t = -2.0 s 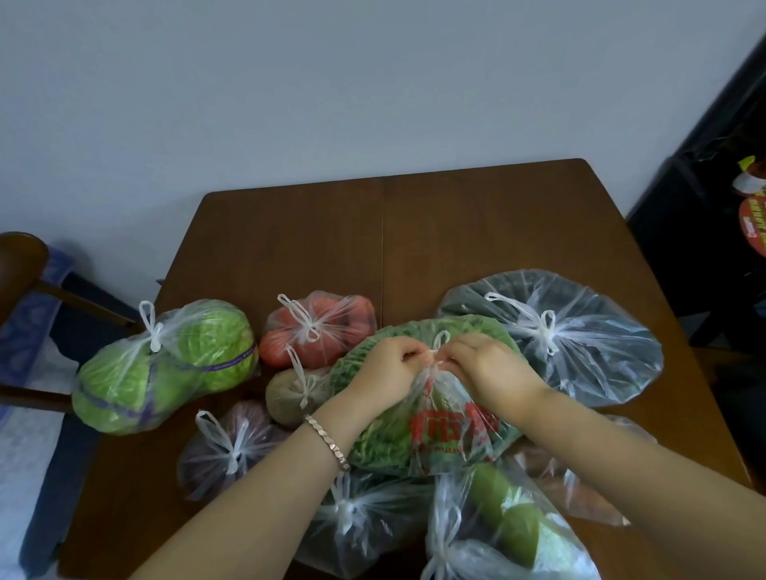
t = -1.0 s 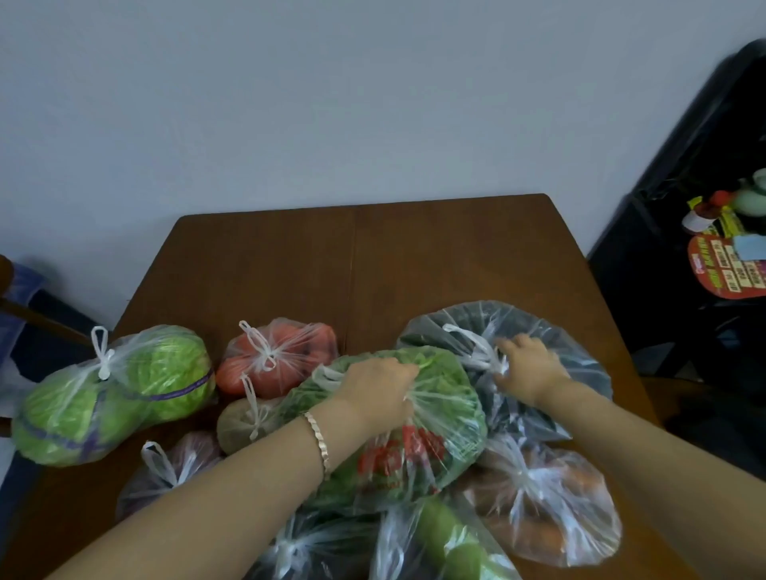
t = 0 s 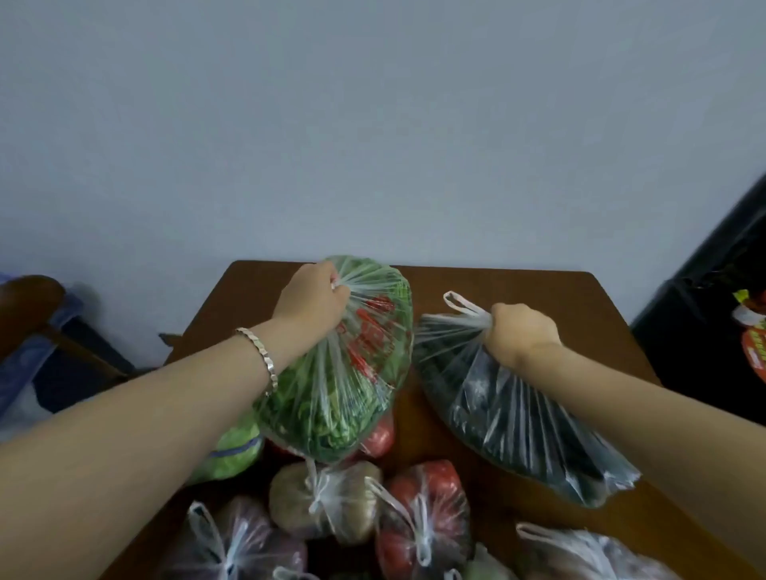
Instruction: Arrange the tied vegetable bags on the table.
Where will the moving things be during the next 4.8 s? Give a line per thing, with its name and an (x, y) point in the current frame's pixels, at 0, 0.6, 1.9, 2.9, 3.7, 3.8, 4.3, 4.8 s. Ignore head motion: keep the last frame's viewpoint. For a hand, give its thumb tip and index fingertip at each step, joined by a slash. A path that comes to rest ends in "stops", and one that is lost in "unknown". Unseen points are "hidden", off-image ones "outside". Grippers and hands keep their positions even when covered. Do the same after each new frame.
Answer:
bag of leafy greens with red print: (339, 361) (207, 282) (213, 292) stops
large bag of dark vegetables: (509, 407) (308, 321) (291, 298) stops
bag of two cabbages: (227, 448) (227, 448) (227, 448) (134, 447) (133, 439) (141, 434) (173, 424) (162, 411)
large bag of tomatoes: (373, 438) (373, 438) (373, 438) (295, 418) (209, 408) (205, 417) (227, 419) (219, 417)
left hand: (338, 281)/(332, 289) (206, 232)/(199, 238) (227, 331)/(214, 294) (164, 403)/(143, 418) (102, 377)/(93, 394) (109, 372)/(95, 388) (139, 401)/(117, 369) (162, 454)/(165, 395)
right hand: (491, 325)/(492, 328) (324, 264)/(323, 271) (257, 338)/(318, 327) (306, 417)/(333, 391) (236, 380)/(258, 385) (232, 386)/(252, 380) (228, 429)/(286, 436) (230, 448)/(256, 426)

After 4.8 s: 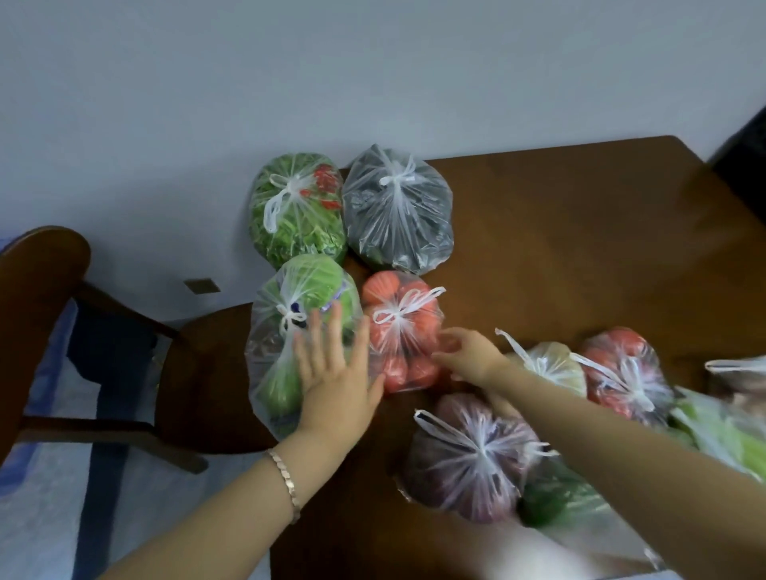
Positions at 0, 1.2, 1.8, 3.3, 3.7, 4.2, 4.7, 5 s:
bag of red onions: (469, 457) (529, 355) (495, 173) (465, 177) stops
bag of potatoes: (548, 373) (615, 277) (547, 166) (514, 171) stops
small bag of red vegetables: (622, 375) (622, 375) hidden (602, 380) (605, 376) (602, 292) (512, 243) (508, 246)
bag of dark green cucumbers: (569, 496) (569, 496) hidden (617, 504) (589, 490) (500, 308) (481, 295) (479, 298)
bag of carrots: (742, 383) (742, 383) (742, 383) (742, 383) (742, 383) (742, 383) (765, 392) outside
left hand: (385, 374)/(364, 316) (518, 315)/(522, 314) (490, 141)/(488, 141) (681, 522)/(626, 464) (599, 471)/(604, 459) (497, 283)/(497, 285) (469, 263)/(467, 263) (471, 270)/(446, 273)
right hand: (431, 357)/(435, 334) (593, 260)/(599, 266) (547, 152)/(549, 156) (613, 373)/(620, 347) (625, 344)/(614, 341) (612, 253)/(622, 256) (520, 209)/(530, 209) (532, 233)/(531, 212)

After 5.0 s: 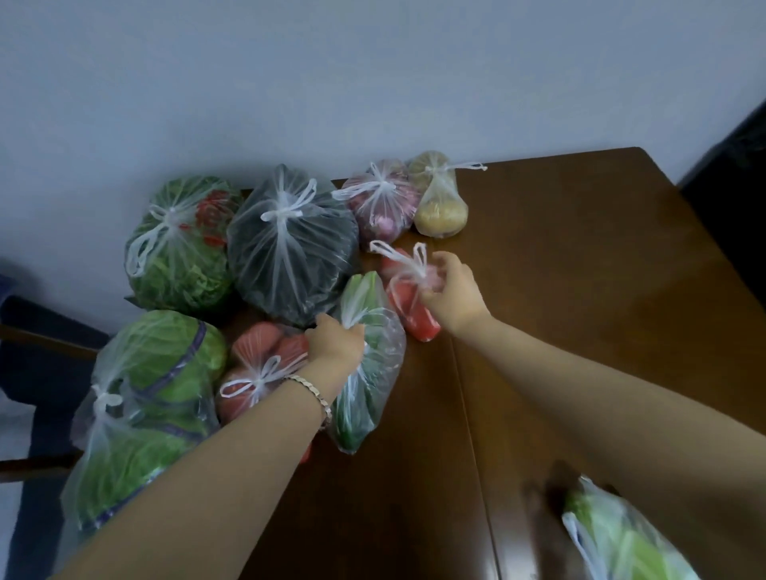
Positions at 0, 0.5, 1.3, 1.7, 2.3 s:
bag of dark green cucumbers: (365, 359) (381, 372) stops
bag of light green gourds: (625, 536) outside (482, 478) (392, 413) (396, 403)
bag of carrots: outside outside outside (595, 501) (525, 421)
left hand: (356, 327)/(334, 327) (641, 561)/(591, 488) (481, 434)/(476, 422) (382, 341)/(378, 337) (457, 479)/(426, 392)
right hand: (423, 287)/(428, 259) (684, 483)/(715, 439) (631, 445)/(623, 416) (498, 369)/(495, 355) (450, 465)/(492, 401)

